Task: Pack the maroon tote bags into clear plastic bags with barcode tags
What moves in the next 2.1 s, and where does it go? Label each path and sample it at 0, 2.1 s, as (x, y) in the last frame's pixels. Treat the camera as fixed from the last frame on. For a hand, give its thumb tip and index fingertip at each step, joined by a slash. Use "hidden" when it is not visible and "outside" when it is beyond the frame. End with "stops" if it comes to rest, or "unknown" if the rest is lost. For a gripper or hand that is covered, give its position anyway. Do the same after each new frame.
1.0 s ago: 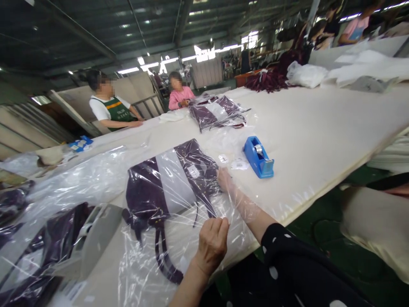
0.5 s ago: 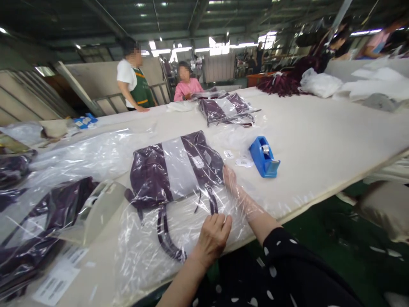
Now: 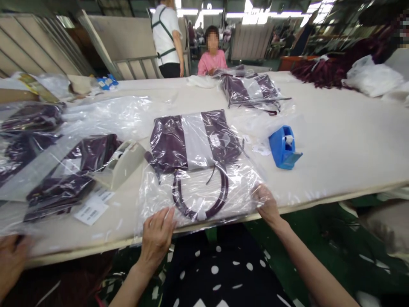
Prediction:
left hand: (174, 219)/(177, 208) (201, 215)/(209, 202)

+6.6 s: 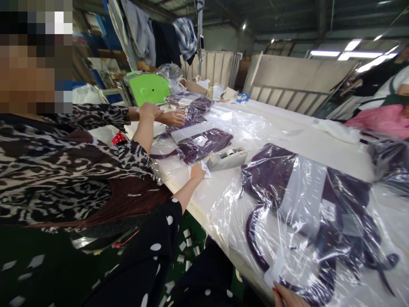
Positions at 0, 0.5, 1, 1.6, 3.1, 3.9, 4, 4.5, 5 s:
white barcode label: (197, 172) (193, 170) (204, 178) (290, 249) (271, 240) (304, 260) (301, 261) outside (327, 306)
left hand: (207, 168)/(203, 168) (197, 171)/(189, 171) (205, 178)/(202, 178) (287, 256)/(285, 255) (259, 235)/(257, 239) (239, 209)/(236, 208) (270, 236)/(266, 240) (328, 294)/(322, 302) (329, 288)/(314, 292)

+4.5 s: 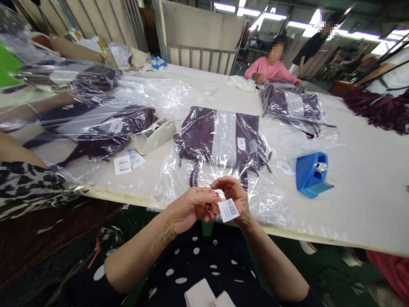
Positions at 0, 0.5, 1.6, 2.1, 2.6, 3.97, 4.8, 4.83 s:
white barcode label: (228, 210) (223, 204) (227, 195) (216, 171) (211, 172) (201, 118) (206, 113) (206, 113)
left hand: (220, 196)/(220, 203) (219, 193)/(216, 201) (221, 197)/(213, 199) (212, 179)/(213, 178) (212, 187)/(216, 180) (198, 117)/(196, 119) (204, 113)/(203, 114) (204, 113)/(203, 114)
right hand: (232, 207)/(220, 181) (223, 208)/(233, 184) (224, 197)/(233, 186) (218, 181)/(218, 180) (216, 177)/(217, 177) (210, 144)/(210, 138) (200, 136)/(201, 129) (200, 137)/(201, 129)

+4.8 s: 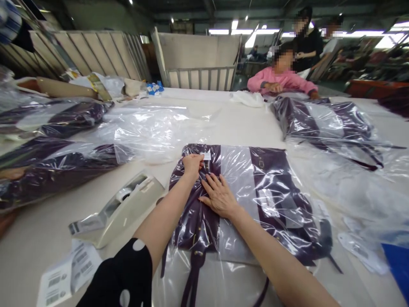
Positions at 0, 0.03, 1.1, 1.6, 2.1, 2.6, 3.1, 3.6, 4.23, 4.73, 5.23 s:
maroon tote bag in clear plastic bag: (238, 217) (238, 217) (238, 217) (238, 217) (238, 217) (238, 217) (238, 217) (238, 217) (238, 217) (239, 224) (241, 230)
white barcode label: (206, 156) (206, 156) (208, 163) (208, 163) (207, 162) (207, 162) (207, 162) (207, 162) (207, 162) (210, 170) (207, 180)
left hand: (204, 155)/(203, 157) (204, 156)/(203, 158) (206, 161)/(201, 157) (209, 171)/(213, 165) (199, 184)/(210, 172) (180, 242)/(191, 224) (198, 187)/(199, 171) (205, 175)/(205, 164) outside/(130, 285) outside outside
right hand: (199, 198)/(201, 181) (199, 198)/(201, 181) (200, 198)/(202, 181) (200, 197)/(202, 182) (226, 222)/(220, 216) outside (224, 206)/(225, 189) (201, 172)/(206, 162) outside outside outside

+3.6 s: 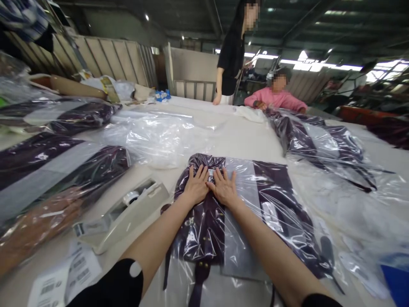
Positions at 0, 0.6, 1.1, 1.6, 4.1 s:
maroon tote bag in clear plastic bag: (242, 226) (242, 226) (243, 237) (246, 244) (279, 184)
white barcode label: (211, 174) (211, 174) (219, 181) (218, 190) hidden
left hand: (211, 185)/(211, 174) outside/(130, 298) outside outside (377, 216)/(344, 139)
right hand: (208, 182)/(212, 172) outside outside outside unknown

